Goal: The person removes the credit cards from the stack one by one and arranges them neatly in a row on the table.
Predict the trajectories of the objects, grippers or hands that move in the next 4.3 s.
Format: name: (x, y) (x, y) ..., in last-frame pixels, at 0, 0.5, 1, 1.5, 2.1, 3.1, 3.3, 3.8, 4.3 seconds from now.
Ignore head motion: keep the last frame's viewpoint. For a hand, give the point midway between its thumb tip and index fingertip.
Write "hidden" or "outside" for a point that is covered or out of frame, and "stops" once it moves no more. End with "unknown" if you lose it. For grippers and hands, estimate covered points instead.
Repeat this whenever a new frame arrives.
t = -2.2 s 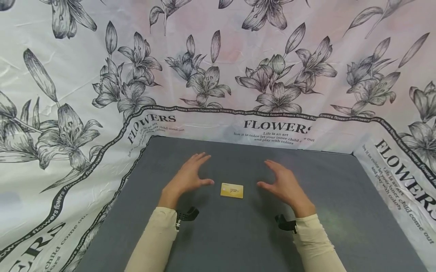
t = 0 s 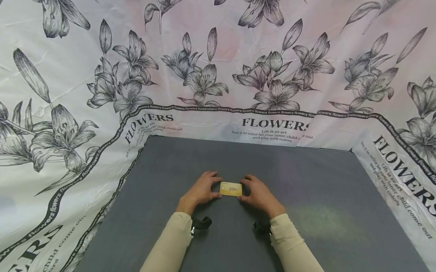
yellow credit card: (231, 189) (231, 189) (230, 187) (231, 185) (227, 182) (213, 184) (208, 184) (195, 187) (184, 190)
left hand: (225, 187) (226, 187) (226, 185) (226, 183) (221, 180) (207, 181) (202, 181) (189, 185) (180, 187)
right hand: (243, 188) (243, 189) (242, 187) (243, 185) (240, 183) (225, 185) (221, 186) (208, 189) (197, 192)

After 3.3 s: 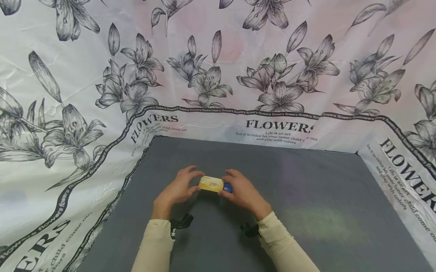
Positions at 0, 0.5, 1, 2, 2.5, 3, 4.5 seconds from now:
yellow credit card: (211, 184) (195, 187) (185, 191) (170, 194) (167, 197) (166, 199) (165, 201)
left hand: (205, 181) (193, 185) (184, 187) (172, 191) (170, 194) (168, 195) (166, 197)
right hand: (224, 186) (211, 189) (201, 192) (189, 194) (186, 197) (184, 199) (183, 201)

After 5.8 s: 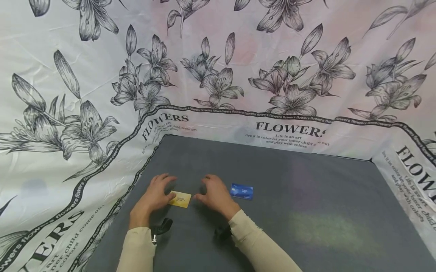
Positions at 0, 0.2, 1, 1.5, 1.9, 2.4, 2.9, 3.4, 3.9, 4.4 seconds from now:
left hand: (180, 186) (183, 184) (200, 180) (213, 179) (219, 179) (226, 179) (232, 181) (235, 182) (237, 186) (238, 188)
right hand: (202, 188) (205, 186) (224, 181) (236, 179) (245, 179) (251, 182) (254, 184) (255, 187) (254, 191) (254, 192)

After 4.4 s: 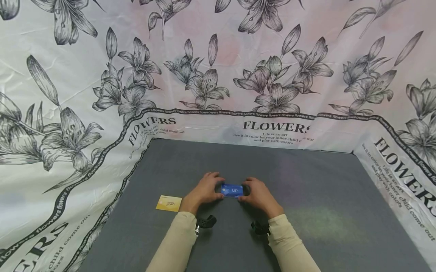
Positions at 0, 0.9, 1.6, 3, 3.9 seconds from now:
blue credit card: (232, 190) (233, 190) (230, 181) (207, 189) (195, 192)
right hand: (244, 190) (244, 190) (243, 185) (232, 185) (223, 189)

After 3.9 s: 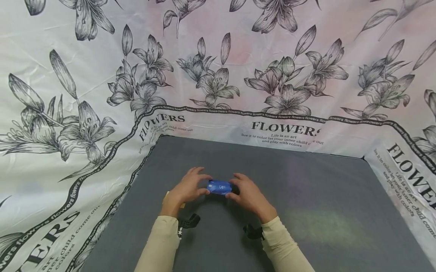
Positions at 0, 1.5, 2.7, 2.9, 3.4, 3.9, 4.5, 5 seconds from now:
blue credit card: (219, 187) (203, 196) (197, 202) stops
left hand: (214, 185) (199, 194) (193, 200) (193, 200) (193, 200) (193, 200) (194, 200) (195, 197)
right hand: (231, 188) (216, 196) (210, 202) stops

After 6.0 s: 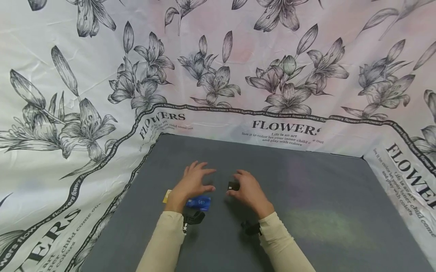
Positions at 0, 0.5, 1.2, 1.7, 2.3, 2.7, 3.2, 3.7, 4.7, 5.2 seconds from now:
left hand: (219, 179) (228, 178) (233, 181) (234, 185) (234, 186) (234, 186) (234, 185) (234, 183) (233, 181) (230, 186)
right hand: (233, 184) (242, 182) (249, 185) (249, 189) (250, 189) (250, 189) (250, 187) (251, 185) (251, 184) (249, 189)

